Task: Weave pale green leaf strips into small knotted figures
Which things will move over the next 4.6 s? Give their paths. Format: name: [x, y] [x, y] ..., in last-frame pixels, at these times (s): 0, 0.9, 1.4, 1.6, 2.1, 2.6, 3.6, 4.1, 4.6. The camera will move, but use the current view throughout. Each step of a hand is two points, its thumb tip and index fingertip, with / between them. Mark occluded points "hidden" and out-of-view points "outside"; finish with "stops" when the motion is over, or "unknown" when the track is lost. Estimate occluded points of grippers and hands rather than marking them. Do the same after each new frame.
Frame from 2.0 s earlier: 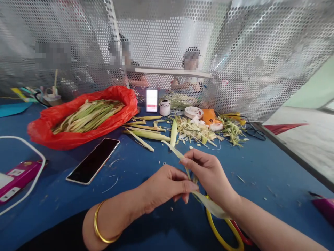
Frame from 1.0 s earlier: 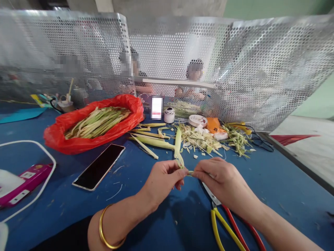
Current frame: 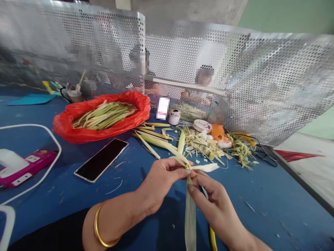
pale green knotted leaf strips: [188, 169] [187, 169] [188, 174] [192, 183] [192, 187] [193, 185] [192, 185] [193, 186] [193, 188]
left hand: [195, 171]/[194, 172] [197, 169]/[189, 177] [198, 179]/[191, 178] [201, 180]/[195, 189] [198, 192]/[196, 194] [199, 187]/[195, 192] [200, 186]/[194, 190] [203, 188]/[195, 194] [201, 193]/[197, 200]
right hand: [189, 181]/[196, 196] [197, 179]/[195, 189] [197, 171]/[196, 182] [194, 169]/[195, 180] [195, 171]/[199, 181] [193, 171]/[196, 180] [194, 168]/[198, 180] [196, 164]/[197, 181] [191, 175]/[193, 184]

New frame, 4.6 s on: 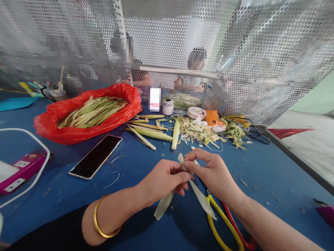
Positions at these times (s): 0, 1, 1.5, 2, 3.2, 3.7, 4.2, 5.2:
pale green knotted leaf strips: [186, 173] [184, 167] [185, 173] [169, 153] [176, 157] [186, 166] [186, 168] [183, 162]
left hand: [194, 176]/[190, 183] [188, 163]/[188, 171] [193, 172]/[187, 184] [170, 145]/[176, 147] [181, 155]/[178, 158] [193, 171]/[187, 173] [192, 167]/[189, 170] [187, 166]/[179, 164]
right hand: [183, 161]/[186, 169] [193, 150]/[195, 158] [186, 166]/[182, 169] [174, 189]/[169, 177] [192, 161]/[188, 156] [189, 164]/[188, 171] [188, 157]/[197, 168] [184, 154]/[190, 165]

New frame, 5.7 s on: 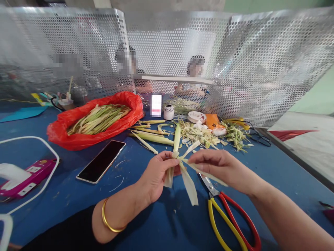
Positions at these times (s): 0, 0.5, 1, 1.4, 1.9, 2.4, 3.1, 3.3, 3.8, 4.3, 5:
pale green knotted leaf strips: [180, 160] [179, 161] [181, 162] [183, 165] [188, 177] [188, 176] [188, 175] [189, 177] [193, 188] [195, 192] [195, 186]
left hand: [182, 160]/[175, 159] [183, 162]/[176, 161] [186, 163]/[178, 161] [186, 169]/[181, 166] [188, 179]/[187, 178] [186, 180]/[188, 172] [186, 179]/[190, 166] [185, 182]/[197, 172] [191, 192]/[200, 186] [192, 196]/[202, 191] [198, 188]/[200, 187]
right hand: [195, 165]/[188, 164] [198, 157]/[194, 161] [190, 162]/[193, 171] [186, 162]/[188, 166] [184, 164]/[187, 169] [186, 160]/[191, 165] [188, 159]/[191, 163] [188, 160]/[191, 164] [190, 155]/[192, 161] [190, 154]/[194, 159] [193, 149]/[196, 154]

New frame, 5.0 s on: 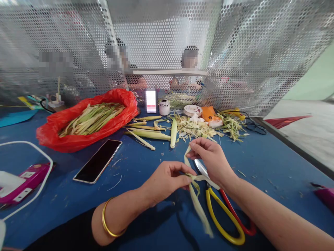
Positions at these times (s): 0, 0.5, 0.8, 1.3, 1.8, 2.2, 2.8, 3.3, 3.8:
pale green knotted leaf strips: [191, 178] [175, 153] [177, 155] [179, 156] [178, 162] [178, 163] [181, 161] [187, 168] [177, 153]
left hand: [194, 180]/[197, 178] [180, 156]/[172, 151] [181, 155]/[175, 152] [177, 153]/[176, 152] [180, 153]/[179, 159] [179, 156]/[180, 156] [182, 157]/[179, 155] [190, 168]/[186, 163] [179, 157]/[178, 148]
right hand: [188, 142]/[192, 147] [194, 142]/[197, 146] [179, 155]/[182, 153] [180, 154]/[182, 153] [177, 159]/[180, 157] [177, 159]/[182, 158] [182, 151]/[183, 157] [185, 148]/[188, 155] [183, 157]/[188, 161]

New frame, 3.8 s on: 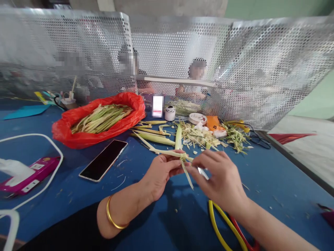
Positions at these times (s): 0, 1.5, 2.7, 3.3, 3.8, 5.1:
pale green knotted leaf strips: [183, 158] [181, 159] [181, 157] [182, 162] [194, 180] [193, 192]
left hand: [185, 162]/[184, 154] [188, 161]/[186, 161] [182, 157]/[182, 159] [185, 160]/[182, 162] [199, 191]/[200, 186] [202, 189]/[199, 197]
right hand: [189, 163]/[193, 167] [182, 175]/[182, 182] [188, 162]/[190, 168] [186, 169]/[188, 175] [186, 161]/[196, 170] [184, 165]/[192, 173]

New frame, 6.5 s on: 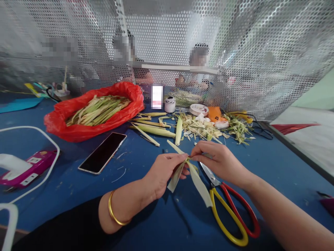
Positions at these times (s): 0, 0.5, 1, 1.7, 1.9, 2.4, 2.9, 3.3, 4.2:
pale green knotted leaf strips: [186, 160] [185, 159] [181, 153] [184, 155] stops
left hand: [189, 153]/[189, 163] [189, 152]/[190, 159] [184, 147]/[183, 153] [190, 155]/[185, 154] [189, 153]/[186, 152] [186, 149]/[187, 155] [185, 153]/[187, 154] [189, 155]/[188, 155] [190, 154]/[186, 153]
right hand: [193, 156]/[194, 161] [190, 156]/[192, 162] [187, 164]/[182, 163] [186, 176]/[181, 177] [184, 174]/[179, 176] [188, 157]/[189, 156] [187, 157]/[189, 159] [189, 158]/[190, 160] [191, 156]/[192, 157]

